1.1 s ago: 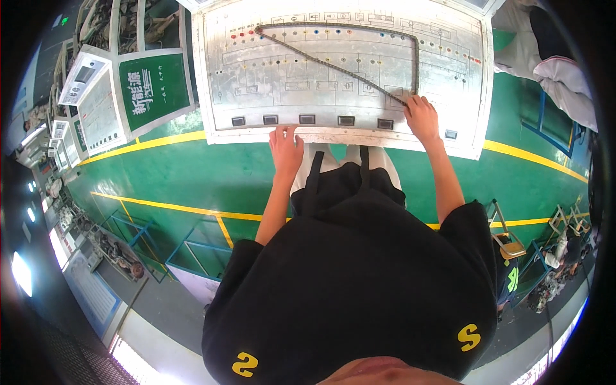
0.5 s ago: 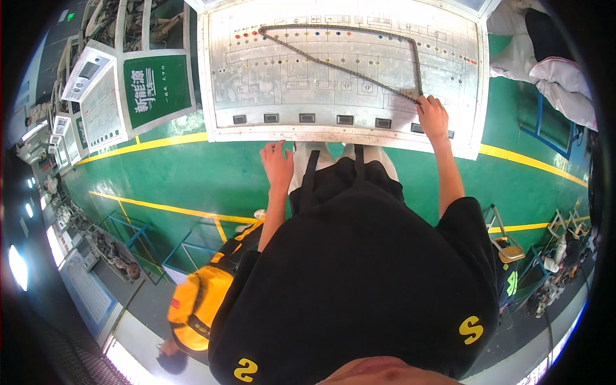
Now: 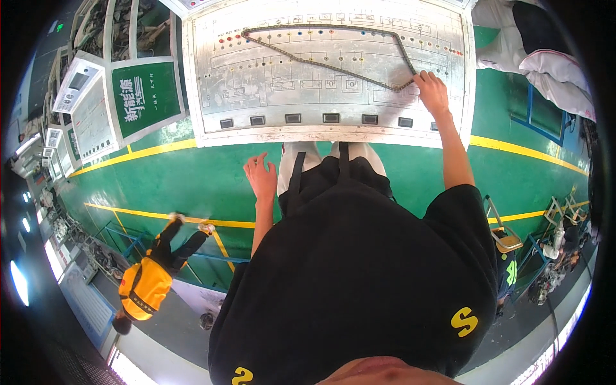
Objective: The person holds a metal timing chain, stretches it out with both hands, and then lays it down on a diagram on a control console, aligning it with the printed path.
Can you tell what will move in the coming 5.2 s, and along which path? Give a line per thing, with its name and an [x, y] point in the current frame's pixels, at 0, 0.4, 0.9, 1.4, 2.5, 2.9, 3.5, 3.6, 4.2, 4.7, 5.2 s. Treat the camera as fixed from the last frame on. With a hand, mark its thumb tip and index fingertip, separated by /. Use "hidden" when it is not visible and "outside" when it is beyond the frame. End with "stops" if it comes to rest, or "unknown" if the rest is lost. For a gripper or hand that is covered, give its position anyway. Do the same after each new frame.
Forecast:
left hand: [269, 164]/[265, 154] [265, 169]/[261, 159] [256, 174]/[251, 166] [258, 186]/[252, 179] [266, 204]/[262, 199] [266, 200]/[261, 195] [267, 197]/[263, 192] [267, 198]/[262, 192] [272, 202]/[267, 197] stops
right hand: [423, 84]/[418, 79] [425, 62]/[420, 59] [411, 56]/[422, 56] [412, 40]/[414, 39] [401, 28]/[405, 27] [403, 29]/[409, 29] [370, 26]/[373, 23] [371, 27]/[374, 25] [371, 35]/[372, 32] stops

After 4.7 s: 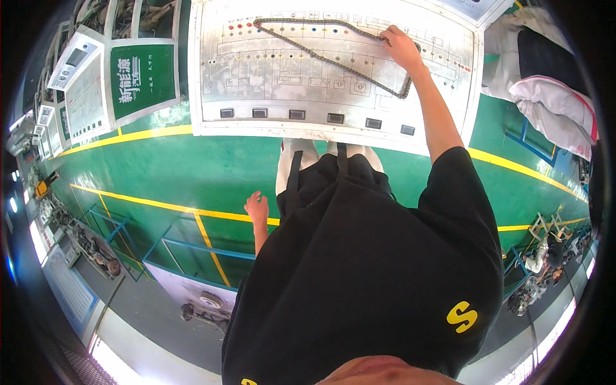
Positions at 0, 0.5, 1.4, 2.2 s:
metal timing chain loop: [339, 64] [338, 64] [329, 64] [349, 73]
left hand: [263, 197]/[259, 191] [261, 197]/[257, 192] [379, 46]/[378, 40] [366, 38]/[369, 36]
right hand: [386, 40]/[383, 36] [385, 41]/[384, 38] [409, 44]/[407, 39] [394, 39]/[395, 38]

